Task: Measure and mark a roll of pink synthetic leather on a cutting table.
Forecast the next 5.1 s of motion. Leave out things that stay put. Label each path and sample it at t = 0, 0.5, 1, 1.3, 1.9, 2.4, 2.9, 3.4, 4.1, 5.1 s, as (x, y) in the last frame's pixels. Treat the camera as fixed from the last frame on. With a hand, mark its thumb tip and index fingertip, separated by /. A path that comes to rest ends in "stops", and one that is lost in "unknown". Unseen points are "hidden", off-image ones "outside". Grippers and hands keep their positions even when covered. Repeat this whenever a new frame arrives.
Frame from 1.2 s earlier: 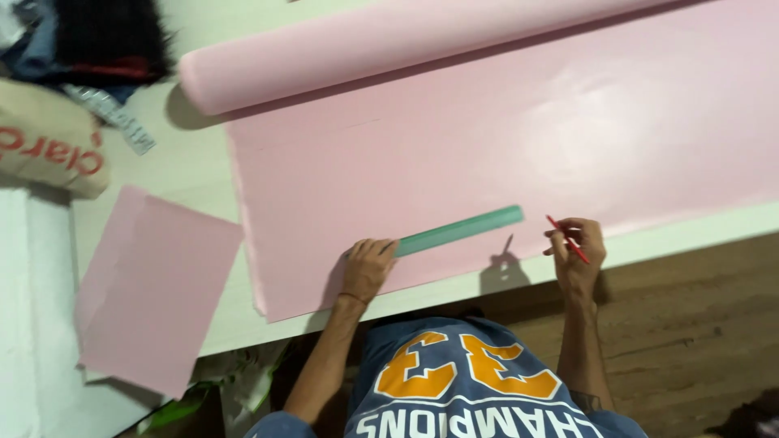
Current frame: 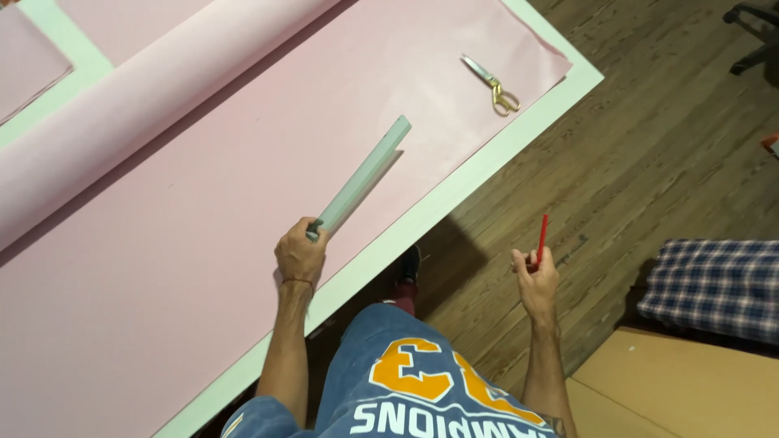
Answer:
green transparent ruler: (358, 180) (370, 138) (322, 148) (314, 170) (381, 159) (379, 131) (379, 124) (378, 121) (377, 110) (377, 94)
red pencil: (542, 242) (508, 186) (439, 158) (394, 89) (416, 46) (468, 58) (465, 58) (466, 54) (478, 28) (478, 10)
gold-handled scissors: (493, 84) (493, 84) (402, 132) (369, 90) (297, 42) stops
left hand: (319, 231)/(319, 227) (327, 197)/(328, 189) (313, 224)/(308, 215) (314, 249)/(308, 240) (345, 230)/(349, 219) (346, 167)/(348, 153) (358, 176)/(339, 164) (361, 176)/(339, 159) (361, 168)/(334, 151) (360, 161)/(333, 145)
right hand: (515, 251)/(525, 264) (473, 212)/(500, 202) (430, 191)/(438, 159) (395, 117)/(399, 100) (407, 82)/(422, 74) (445, 86)/(455, 74) (440, 94)/(452, 69) (440, 95)/(453, 69) (444, 72)/(469, 52) (443, 48)/(470, 32)

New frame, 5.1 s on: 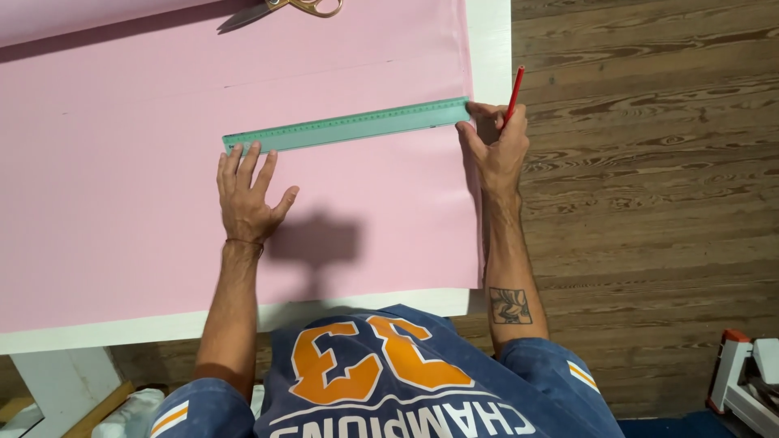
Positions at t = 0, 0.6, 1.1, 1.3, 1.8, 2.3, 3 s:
red pencil: (512, 101) (513, 96) (514, 91) (514, 92) (509, 97) (486, 91) (264, 121)
right hand: (449, 119)/(488, 121) (451, 117)/(487, 121) (450, 115)/(489, 119) (451, 116)/(491, 118) (448, 121)/(486, 121) (466, 80)/(470, 93) (245, 131)/(253, 122)

